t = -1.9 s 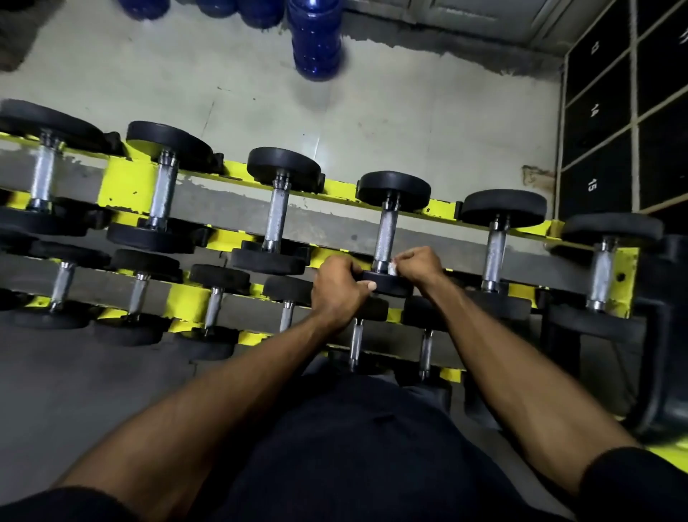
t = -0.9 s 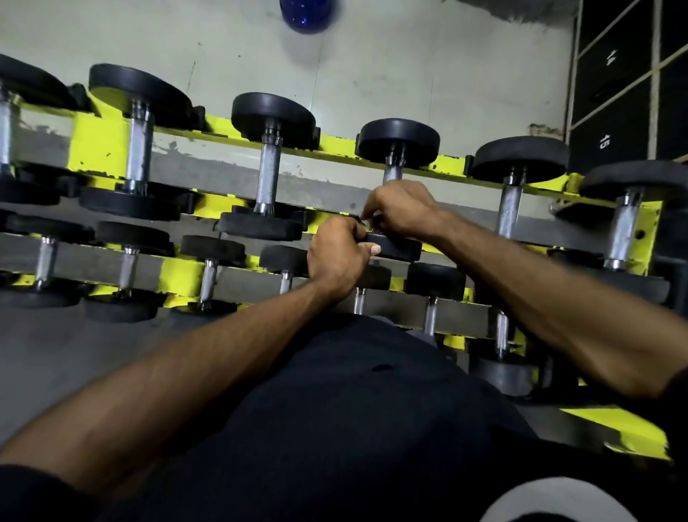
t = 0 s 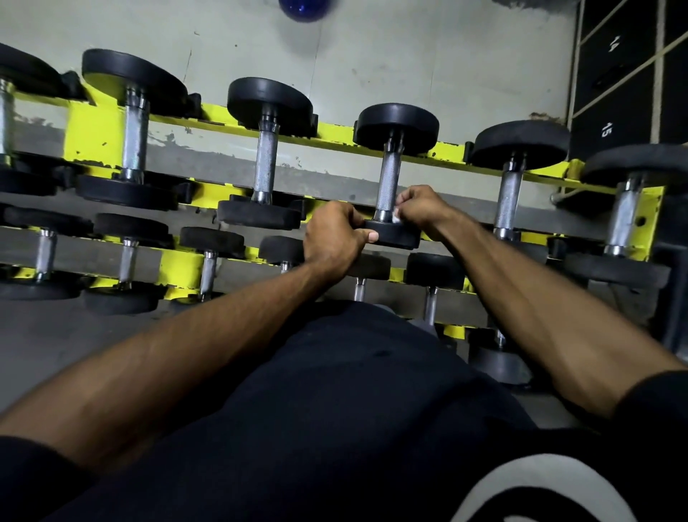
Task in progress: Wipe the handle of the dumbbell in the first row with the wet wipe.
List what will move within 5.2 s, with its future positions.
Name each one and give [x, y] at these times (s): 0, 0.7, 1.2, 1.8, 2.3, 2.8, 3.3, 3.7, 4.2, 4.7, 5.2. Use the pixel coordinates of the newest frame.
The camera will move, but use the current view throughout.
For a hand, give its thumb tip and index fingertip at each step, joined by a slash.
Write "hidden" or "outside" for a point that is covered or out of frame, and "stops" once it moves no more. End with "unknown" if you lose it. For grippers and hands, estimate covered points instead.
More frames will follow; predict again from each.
small white wet wipe: [397, 214] [388, 210] [390, 195] [379, 202] [385, 200] [391, 198] [397, 196] [395, 180] [386, 183] [377, 186] [401, 186]
left hand: [379, 233]/[368, 231] [378, 234]/[365, 230] [378, 236]/[362, 229] [344, 261]/[364, 224] [336, 271]/[366, 227] [340, 267]/[364, 230] [347, 255]/[363, 231] [347, 255]/[364, 229] [344, 256]/[365, 231] [347, 254]/[366, 230] [351, 248]/[368, 228]
right hand: [401, 218]/[395, 208] [391, 209]/[394, 200] [392, 200]/[391, 186] [383, 208]/[380, 198] [376, 199]/[375, 192] [389, 168]/[387, 162] [400, 205]/[399, 194] [391, 186]/[398, 183] [370, 194]/[368, 191] [380, 183]/[377, 174] [399, 194]/[387, 183]

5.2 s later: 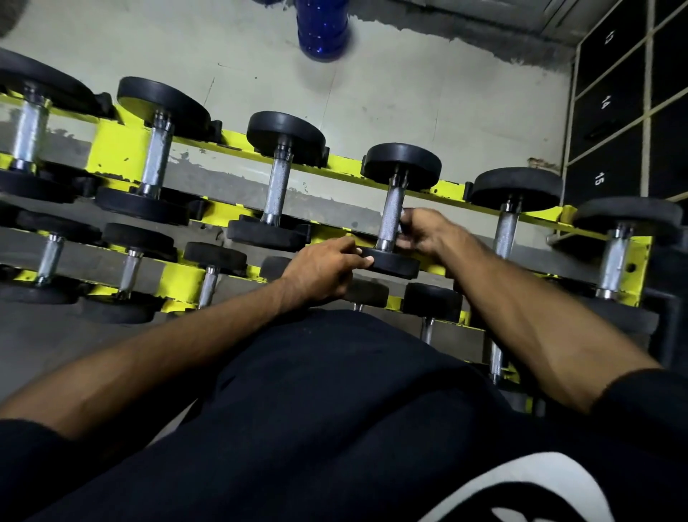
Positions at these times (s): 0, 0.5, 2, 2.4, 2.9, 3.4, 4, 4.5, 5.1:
small white wet wipe: [403, 219] [400, 241] hidden [391, 186] [373, 219] [376, 230] [402, 226] [383, 183] [400, 228]
left hand: [352, 274]/[370, 256] [352, 276]/[368, 257] [350, 274]/[372, 255] [351, 272]/[372, 255] [349, 271]/[372, 257] [351, 270]/[373, 257] [351, 270]/[373, 257] [352, 272]/[373, 256] [382, 248]/[385, 215]
right hand: [401, 226]/[391, 215] [401, 239]/[396, 232] [406, 196]/[392, 192] [394, 189]/[393, 183] [378, 237]/[376, 231] [383, 225]/[378, 219] [406, 229]/[402, 224] [398, 195]/[395, 188] [403, 233]/[406, 223]

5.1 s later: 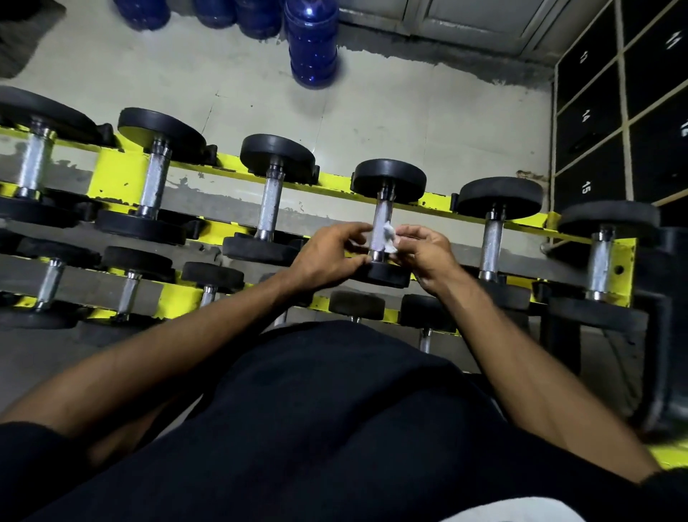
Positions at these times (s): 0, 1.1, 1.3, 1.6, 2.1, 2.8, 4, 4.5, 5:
small white wet wipe: [388, 238] [386, 225] [394, 215] [384, 249] [385, 242] [387, 233] hidden [384, 230] [378, 252]
left hand: [371, 258]/[373, 226] [373, 230]/[370, 225] [360, 272]/[364, 258] [354, 270]/[361, 256] [361, 270]/[363, 258] [348, 268]/[361, 257] [358, 268]/[363, 257] stops
right hand: [392, 243]/[394, 233] [390, 230]/[390, 224] [396, 217]/[396, 215] [385, 255]/[387, 251] [374, 234]/[372, 227] [388, 242]/[387, 239] [378, 212]/[378, 208] [383, 233]/[386, 228] [384, 257]/[383, 252]

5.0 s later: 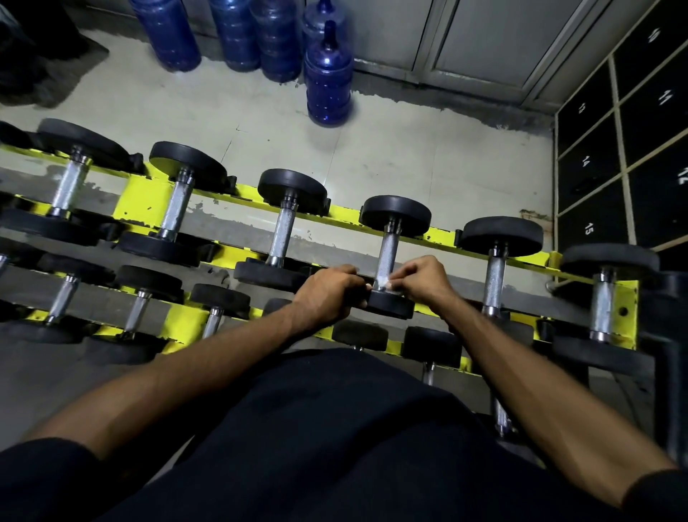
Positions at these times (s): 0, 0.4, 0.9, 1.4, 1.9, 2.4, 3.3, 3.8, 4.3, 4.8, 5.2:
small white wet wipe: [384, 282] [405, 283] [438, 286] [539, 392] [553, 448] [552, 452] [548, 327] [489, 311] [476, 311] [476, 313] [498, 309]
left hand: [363, 297]/[367, 286] [357, 311]/[364, 296] [405, 303]/[408, 271] [547, 411]/[560, 393] [546, 441]/[540, 441] [549, 452]/[550, 443] [503, 348]/[499, 329] [484, 339]/[488, 330] [477, 339]/[489, 324] [479, 335]/[490, 321] [483, 335]/[489, 320]
right hand: [390, 288]/[389, 283] [375, 283]/[366, 283] [441, 289]/[444, 277] [537, 389]/[535, 376] [559, 462]/[562, 441] [561, 447]/[566, 443] [548, 333]/[557, 324] [496, 309]/[491, 306] [486, 307]/[486, 305] [484, 310]/[487, 311] [511, 312]/[509, 311]

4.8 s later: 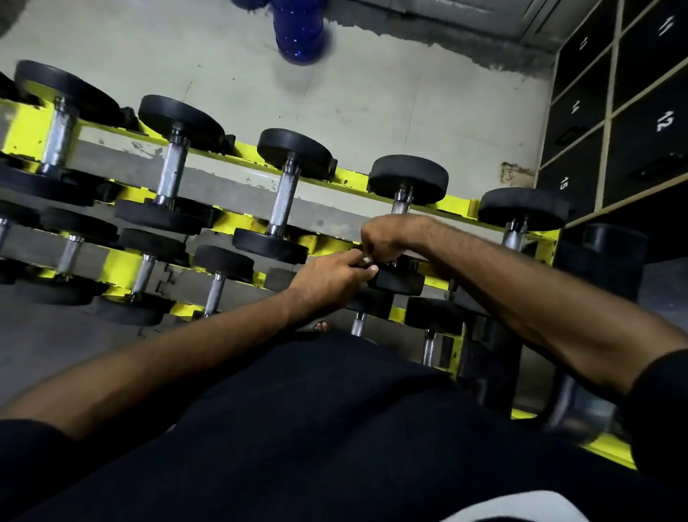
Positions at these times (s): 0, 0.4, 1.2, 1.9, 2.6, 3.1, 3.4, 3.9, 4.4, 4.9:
small white wet wipe: [368, 259] [392, 256] [402, 257] [393, 229] [395, 241] [408, 222] [407, 233] [387, 227] [391, 230] [397, 233]
right hand: [376, 257]/[380, 258] [405, 259]/[402, 258] [398, 266]/[401, 258] [395, 232]/[391, 223] [393, 240]/[395, 234] [404, 231]/[412, 225] [402, 244]/[409, 235] [387, 224]/[387, 215] [375, 249]/[377, 245] [394, 234]/[398, 229]

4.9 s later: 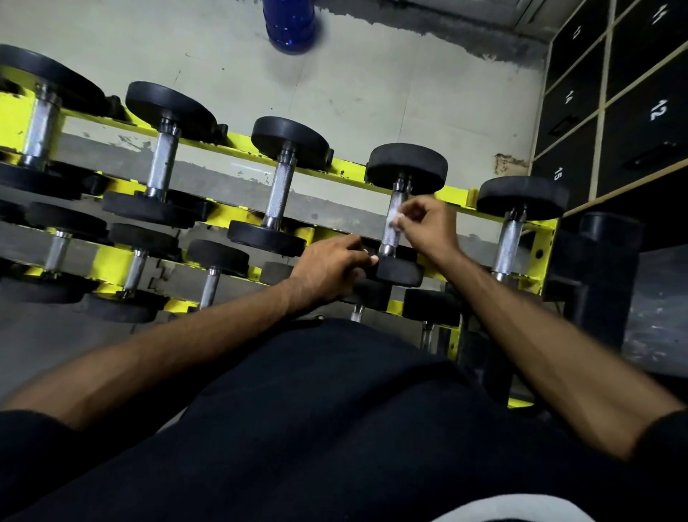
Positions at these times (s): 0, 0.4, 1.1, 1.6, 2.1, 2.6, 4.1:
small white wet wipe: [396, 223] [405, 229] [392, 220] [395, 211] [398, 202] [400, 193] [410, 219]
right hand: [393, 224]/[397, 219] [406, 241]/[410, 230] [393, 221]/[396, 216] [389, 226]/[388, 226] [403, 204]/[400, 191] [403, 198]/[400, 190] [407, 227]/[411, 215]

